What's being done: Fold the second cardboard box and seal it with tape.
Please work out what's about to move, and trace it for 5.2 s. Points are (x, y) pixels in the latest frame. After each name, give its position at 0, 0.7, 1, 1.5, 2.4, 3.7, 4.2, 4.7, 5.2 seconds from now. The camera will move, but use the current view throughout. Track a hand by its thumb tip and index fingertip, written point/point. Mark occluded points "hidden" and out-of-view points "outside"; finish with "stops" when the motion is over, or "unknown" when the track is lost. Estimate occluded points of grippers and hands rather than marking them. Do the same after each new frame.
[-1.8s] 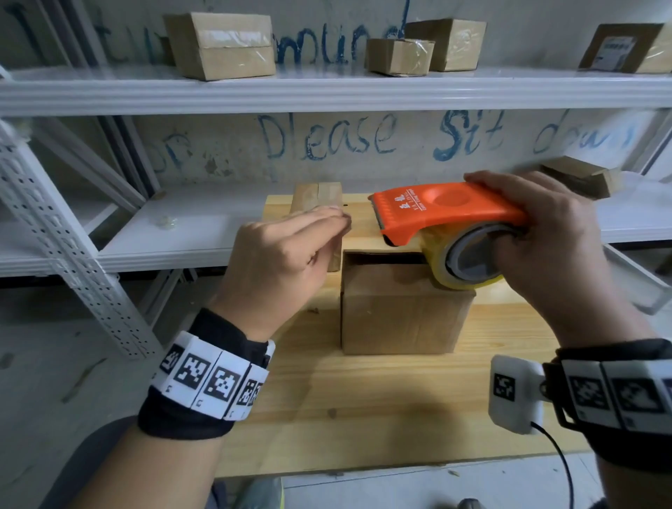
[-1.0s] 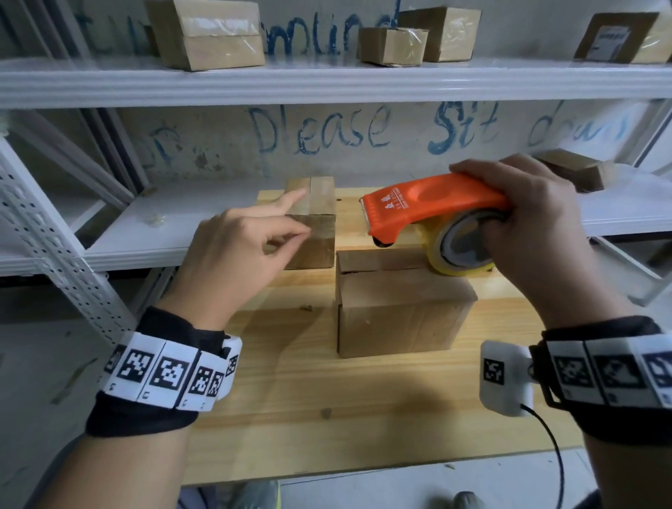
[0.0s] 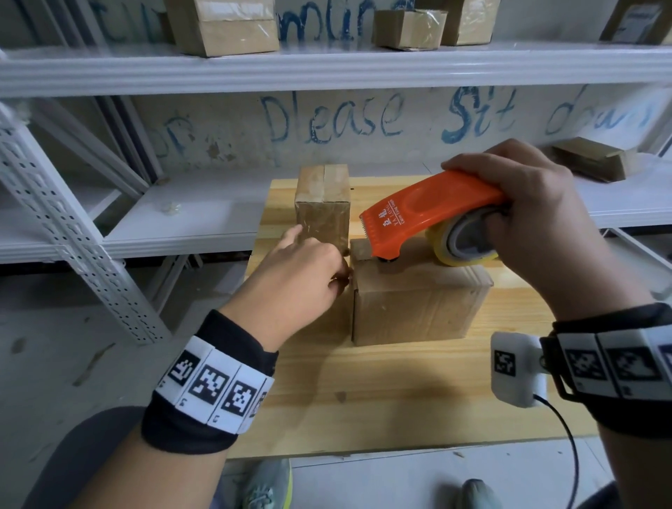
orange tape dispenser with tape roll: (443, 213) (440, 216) (440, 216) (441, 215) (433, 221) (519, 247) (524, 256) (561, 267) (565, 280)
left hand: (339, 280)/(341, 292) (375, 328)/(349, 296) (387, 330)/(362, 279) (380, 323)/(381, 286) (401, 327)/(366, 244) (387, 322)/(364, 239) (391, 326)/(365, 236) (388, 325)/(358, 241) (385, 331)/(362, 240)
right hand: (499, 215)/(456, 166) (486, 218)/(451, 170) (489, 217)/(449, 170) (487, 213)/(450, 168) (473, 217)/(431, 173) (572, 270)/(543, 219) (572, 279)/(553, 238) (612, 287)/(588, 249) (616, 300)/(591, 261)

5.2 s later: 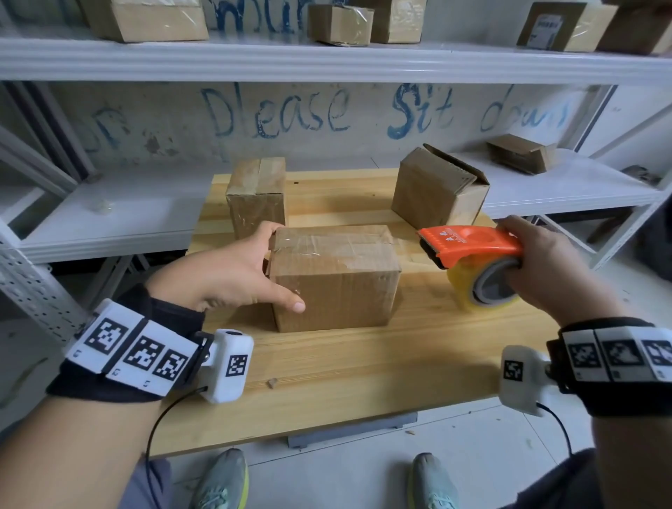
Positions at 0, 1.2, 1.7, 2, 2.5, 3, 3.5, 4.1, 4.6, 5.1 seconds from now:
brown cardboard box: (335, 277) (336, 271) (330, 283) (341, 292) (343, 290) (349, 287) (337, 275) (336, 272) (337, 255) (328, 250)
orange tape dispenser with tape roll: (477, 259) (457, 276) (434, 280) (444, 261) (444, 261) (444, 261) (424, 271) (426, 223) (406, 212) (376, 219)
left hand: (310, 315)/(293, 230) (307, 305)/(284, 231) (324, 246)/(281, 210) (335, 215)/(308, 220) (336, 235)/(291, 232) (301, 230)/(298, 258) (276, 225)/(264, 265) (331, 310)/(354, 251) (337, 280)/(337, 225) (327, 268)/(325, 231)
right hand: (518, 275)/(498, 241) (492, 262)/(477, 254) (440, 277)/(480, 287) (369, 223)/(375, 260) (359, 233)/(383, 247) (397, 233)/(385, 232) (443, 262)/(441, 233) (451, 223)/(448, 229) (430, 215)/(441, 181) (396, 243)/(412, 189)

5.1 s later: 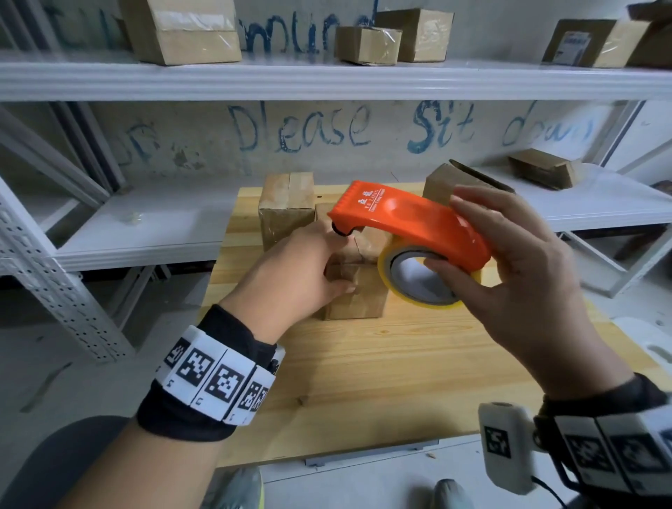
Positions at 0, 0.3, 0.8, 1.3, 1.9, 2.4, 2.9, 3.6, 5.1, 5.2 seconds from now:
orange tape dispenser with tape roll: (420, 241) (422, 258) (424, 254) (432, 248) (430, 256) (441, 258) (455, 256) (482, 251) (460, 282) (457, 284)
left hand: (357, 286)/(355, 248) (350, 284)/(355, 246) (348, 284)/(357, 237) (371, 269)/(355, 215) (344, 237)/(333, 249) (339, 244)/(328, 255) (347, 250)/(336, 260) (317, 243)/(307, 250) (324, 280)/(322, 272) (324, 280)/(321, 272)
right hand: (434, 264)/(451, 209) (451, 266)/(452, 207) (455, 272)/(448, 241) (463, 272)/(452, 224) (466, 272)/(438, 224) (483, 282)/(452, 223) (494, 276)/(466, 220) (516, 275)/(492, 222) (492, 297)/(469, 263) (492, 298)/(468, 265)

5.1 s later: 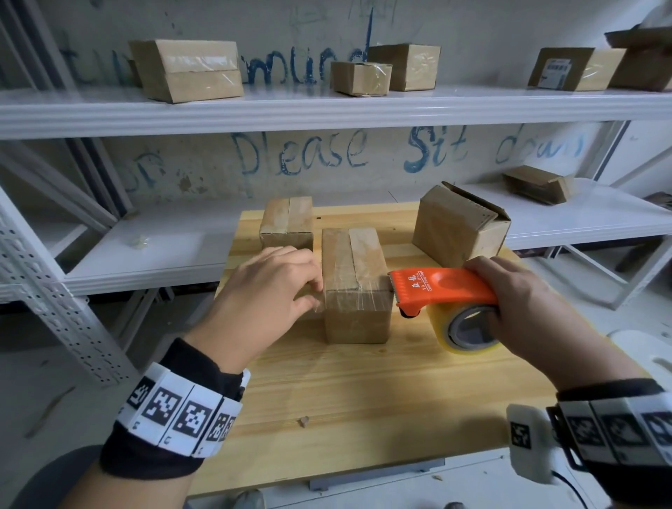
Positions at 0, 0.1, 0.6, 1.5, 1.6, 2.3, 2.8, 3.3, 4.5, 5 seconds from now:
brown cardboard box: (356, 285) (356, 285) (353, 285) (340, 281) (340, 281) (341, 279) (342, 276) (340, 280) (340, 286) (343, 288)
orange tape dispenser with tape roll: (452, 302) (449, 303) (446, 307) (429, 318) (436, 316) (428, 308) (388, 331) (442, 323) (423, 358) (423, 358)
left hand: (322, 303)/(320, 295) (322, 302)/(319, 295) (301, 323)/(316, 301) (313, 290)/(354, 272) (323, 295)/(351, 276) (338, 334)/(354, 264) (338, 320)/(356, 265) (354, 321)/(358, 264) (341, 304)/(362, 265) (316, 308)/(350, 272)
right hand: (485, 315)/(461, 282) (485, 316)/(460, 284) (477, 322)/(458, 290) (456, 327)/(422, 263) (465, 328)/(428, 263) (451, 283)/(406, 252) (406, 298)/(389, 303) (453, 328)/(464, 332) (366, 299)/(380, 329) (398, 304)/(384, 283)

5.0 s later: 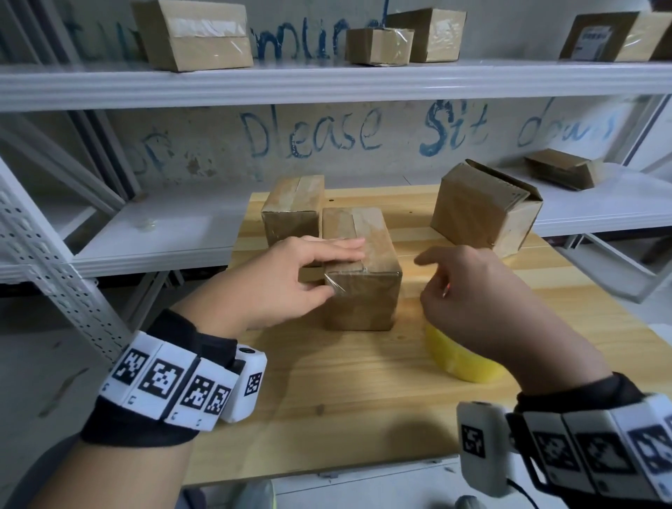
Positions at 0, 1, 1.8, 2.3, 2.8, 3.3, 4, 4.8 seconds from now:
orange tape dispenser with tape roll: (458, 336) (458, 336) (458, 336) (458, 336) (458, 336) (458, 336) (458, 336) (472, 317)
left hand: (332, 290)/(370, 251) (342, 281)/(372, 253) (351, 286)/(379, 262) (342, 288)/(376, 264) (351, 288)/(368, 267) (341, 288)/(367, 268) (346, 283)/(368, 266) (404, 280)/(374, 243)
right hand: (423, 286)/(407, 264) (397, 293)/(391, 272) (386, 306)/(412, 294) (405, 280)/(404, 292) (415, 299)/(404, 290) (410, 278)/(412, 293) (424, 281)/(399, 283) (470, 314)/(460, 272)

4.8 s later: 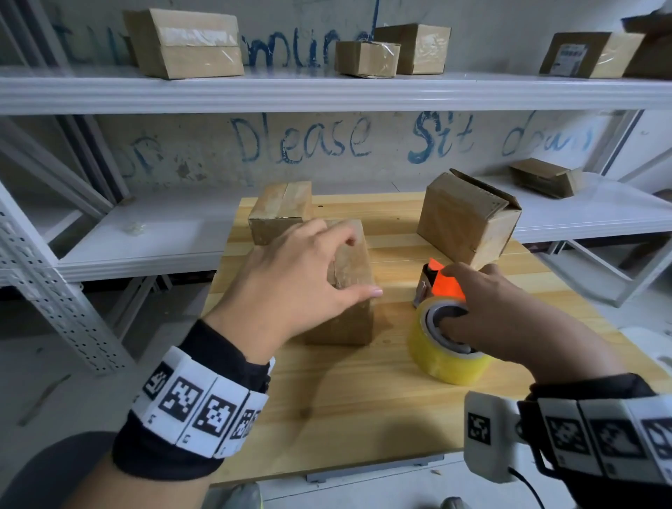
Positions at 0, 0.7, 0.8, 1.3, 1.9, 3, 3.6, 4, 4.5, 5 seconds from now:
brown cardboard box: (341, 283) (362, 299) (356, 296) (362, 282) (357, 281) stops
orange tape dispenser with tape roll: (448, 322) (457, 323) (458, 313) (454, 274) (460, 310) (476, 307) (466, 314) (466, 310) stops
left hand: (386, 287)/(358, 250) (327, 284)/(365, 251) (370, 297)/(365, 255) (370, 306)/(376, 248) (377, 281)/(362, 263) (297, 274)/(290, 269) (298, 279)/(289, 270) (293, 293)/(287, 269) (291, 286)/(289, 246) (291, 284)/(297, 261)
right hand: (450, 319)/(442, 279) (480, 314)/(489, 317) (479, 299)/(484, 297) (471, 289)/(471, 250) (467, 309)/(444, 277) (518, 325)/(477, 268) (507, 334)/(472, 276) (505, 335)/(477, 274) (488, 332)/(479, 272) (500, 339)/(478, 273)

